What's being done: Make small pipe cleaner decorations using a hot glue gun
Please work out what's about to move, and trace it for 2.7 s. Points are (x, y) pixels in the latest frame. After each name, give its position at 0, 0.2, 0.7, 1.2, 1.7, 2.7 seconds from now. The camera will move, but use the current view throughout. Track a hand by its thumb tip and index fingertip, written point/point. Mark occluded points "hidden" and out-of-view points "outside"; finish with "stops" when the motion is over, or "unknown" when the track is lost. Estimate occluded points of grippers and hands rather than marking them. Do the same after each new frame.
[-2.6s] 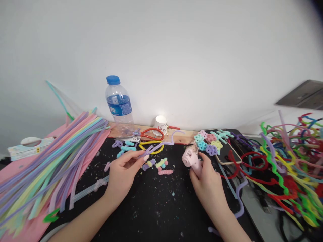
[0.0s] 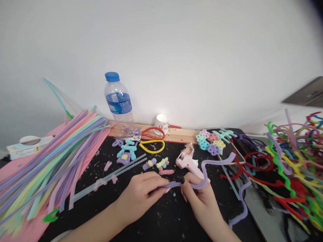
wavy purple pipe cleaner: (200, 186) (200, 186) (200, 185) (200, 183) (201, 186) (210, 193)
right hand: (182, 179)/(187, 197) (183, 180)/(187, 197) (183, 180)/(187, 196) (180, 182)/(178, 188) (178, 182)/(177, 193) (184, 183)/(180, 186)

